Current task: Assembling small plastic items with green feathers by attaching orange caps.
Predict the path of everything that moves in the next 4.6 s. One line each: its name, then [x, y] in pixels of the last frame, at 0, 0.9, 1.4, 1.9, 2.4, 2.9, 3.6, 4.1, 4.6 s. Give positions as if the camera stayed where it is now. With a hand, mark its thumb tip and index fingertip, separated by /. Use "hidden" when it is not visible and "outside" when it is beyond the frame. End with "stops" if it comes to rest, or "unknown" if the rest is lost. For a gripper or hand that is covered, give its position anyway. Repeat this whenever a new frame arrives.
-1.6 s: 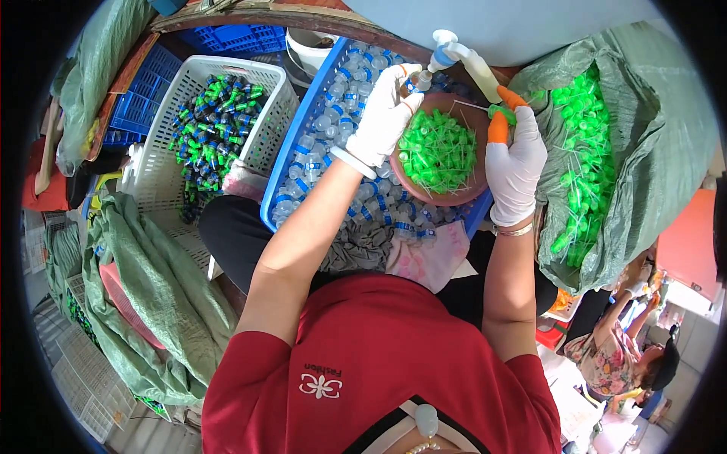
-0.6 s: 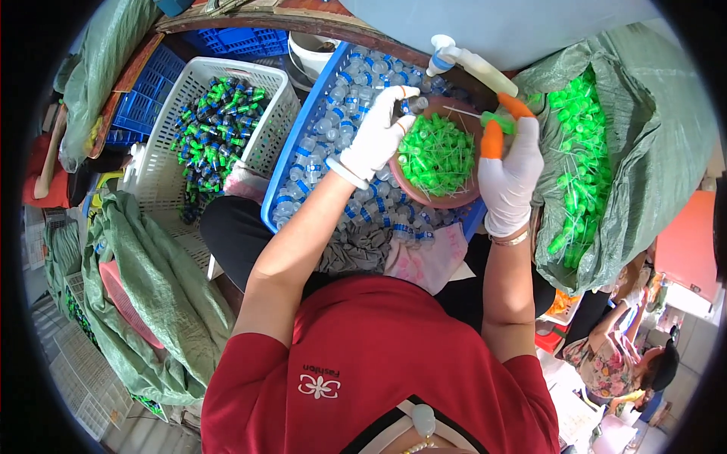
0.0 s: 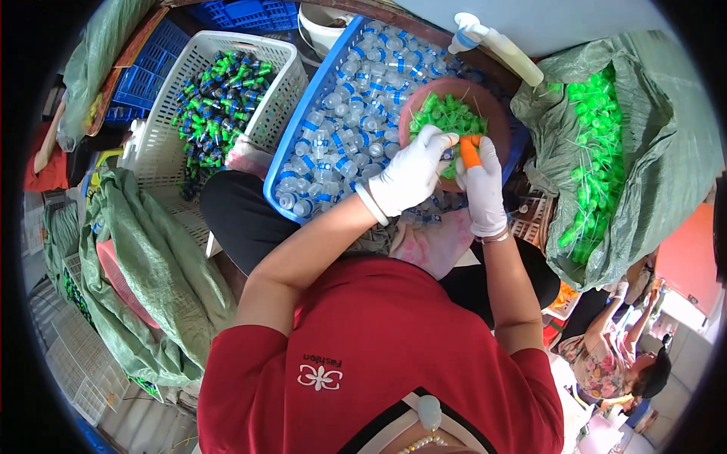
small clear bottle with blue label: [448, 153] [338, 121] hidden hidden hidden hidden hidden hidden hidden
green cap with thin tube: [461, 155] [357, 124] hidden hidden hidden hidden hidden hidden hidden
small clear bottle with blue label: hidden hidden hidden [435, 67] [436, 69] [436, 68] [442, 133] [431, 167] [412, 191]
green cap with thin tube: hidden hidden hidden [519, 108] [523, 101] [523, 102] [465, 135] [454, 165] [428, 194]
left hand: [444, 156]/[453, 135] [346, 143]/[352, 121] [372, 110]/[377, 97] [430, 84]/[438, 51] [442, 83]/[440, 58] [440, 83]/[440, 57] [442, 150]/[453, 119] [431, 177]/[442, 155] [412, 202]/[419, 181]
right hand: [462, 149]/[459, 142] [422, 155]/[422, 150] [446, 144]/[444, 125] [504, 112]/[512, 91] [516, 101]/[520, 79] [517, 103]/[520, 82] [461, 133]/[466, 123] [449, 163]/[447, 157] [417, 188]/[412, 187]

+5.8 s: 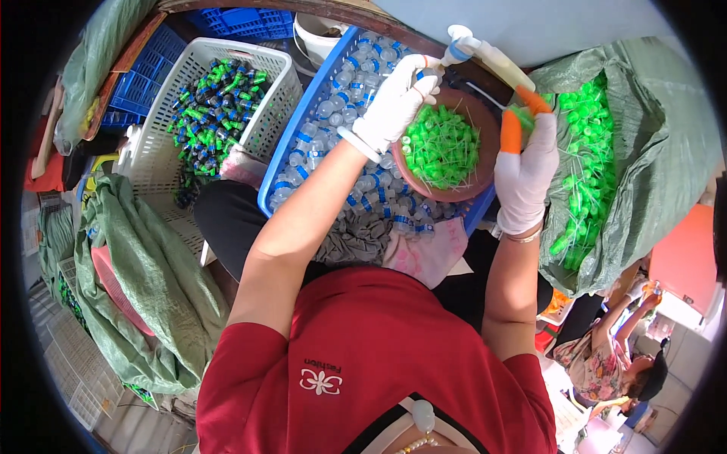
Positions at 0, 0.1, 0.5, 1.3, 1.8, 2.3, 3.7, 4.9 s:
small clear bottle with blue label: [428, 75] [430, 75] [429, 77] [423, 81] [413, 152] [400, 189] hidden hidden
green cap with thin tube: [520, 117] [526, 111] [519, 114] [524, 123] [435, 155] [423, 192] hidden hidden
small clear bottle with blue label: hidden hidden hidden hidden hidden hidden [409, 87] [429, 76]
left hand: [437, 86]/[438, 65] [439, 88]/[438, 64] [435, 91]/[436, 65] [427, 96]/[430, 70] [420, 171]/[428, 148] [401, 195]/[407, 178] [404, 96]/[405, 76] [432, 91]/[434, 66]
right hand: [507, 112]/[516, 93] [513, 107]/[521, 88] [508, 107]/[513, 88] [509, 113]/[521, 92] [429, 157]/[440, 147] [429, 194]/[430, 183] [463, 135]/[481, 120] unknown

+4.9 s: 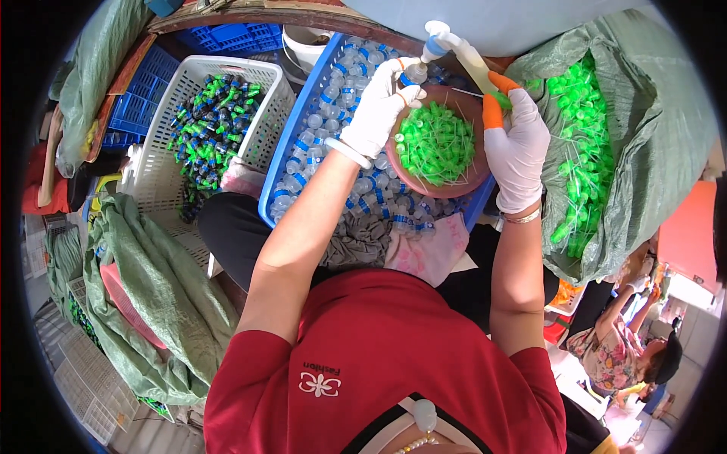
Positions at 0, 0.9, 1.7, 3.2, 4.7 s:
small clear bottle with blue label: [413, 75] [425, 140] [408, 193] hidden hidden
green cap with thin tube: hidden [449, 140] [425, 194] hidden hidden
small clear bottle with blue label: hidden hidden hidden [411, 75] [427, 153]
green cap with thin tube: hidden hidden hidden [500, 105] [450, 150]
white tap lever with long handle: hidden [491, 67] [491, 67] [476, 63] [485, 59]
left hand: [418, 90]/[418, 64] [432, 164]/[440, 139] [411, 202]/[419, 180] [421, 87]/[418, 61] [436, 166]/[436, 142]

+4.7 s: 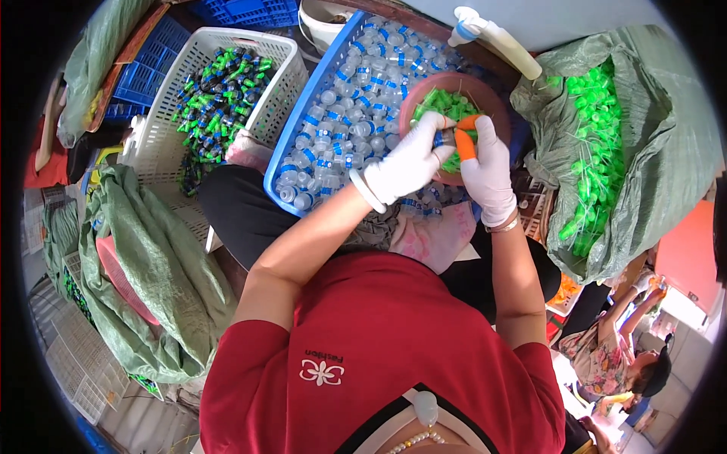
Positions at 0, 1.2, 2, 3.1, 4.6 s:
small clear bottle with blue label: hidden hidden [430, 61] [435, 58] [409, 159]
green cap with thin tube: hidden hidden [498, 105] [519, 91] [436, 174]
left hand: [451, 151]/[453, 127] [352, 120]/[354, 104] [426, 76]/[432, 48] [438, 73]/[437, 50] [413, 177]/[419, 153]
right hand: [460, 139]/[462, 129] [421, 125]/[426, 110] [482, 106]/[496, 91] [511, 90]/[517, 69] [443, 172]/[445, 163]

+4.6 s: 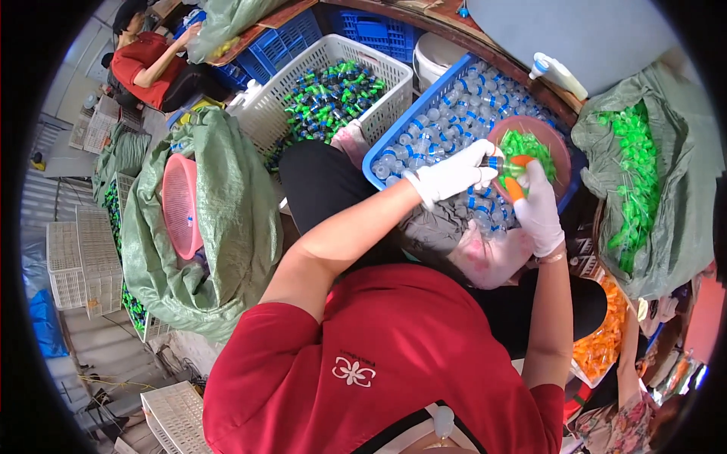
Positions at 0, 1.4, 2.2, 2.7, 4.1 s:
left hand: [494, 178]/[501, 162] [452, 169]/[457, 130] [444, 162]/[461, 142] [440, 162]/[459, 147] [477, 156]/[479, 137]
right hand: [520, 166]/[521, 162] [468, 169]/[480, 150] [521, 180]/[525, 173] [527, 242]/[529, 235] [517, 168]/[520, 154]

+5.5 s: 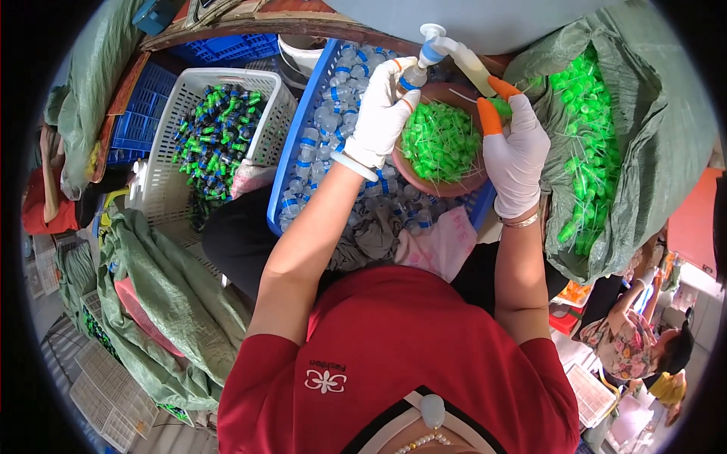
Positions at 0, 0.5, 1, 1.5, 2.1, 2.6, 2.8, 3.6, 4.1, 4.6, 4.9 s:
small clear bottle with blue label: [411, 78] [409, 79] [404, 99] [404, 151] [404, 186] [335, 137] hidden hidden hidden hidden hidden
green cap with thin tube: [498, 108] [496, 109] [486, 124] [429, 149] [427, 189] [355, 137] hidden hidden hidden hidden hidden
green cap with thin tube: hidden hidden hidden hidden hidden hidden hidden [474, 136] [437, 172] [490, 126] [513, 99]
left hand: [418, 95]/[412, 62] [414, 93]/[410, 61] [405, 114]/[407, 85] [411, 160]/[414, 139] [406, 197]/[412, 176] [346, 154]/[340, 134] [322, 132]/[313, 112] [379, 126]/[379, 109] [352, 116]/[359, 96] [419, 95]/[418, 78] [426, 89]/[418, 67]
right hand: [483, 105]/[494, 82] [480, 106]/[492, 84] [476, 118]/[489, 99] [421, 149]/[433, 138] [437, 195]/[439, 180] [438, 168]/[441, 158] [457, 162]/[459, 150] [467, 143]/[471, 127] [428, 177]/[434, 163] [476, 130]/[487, 116] [497, 99]/[508, 75]

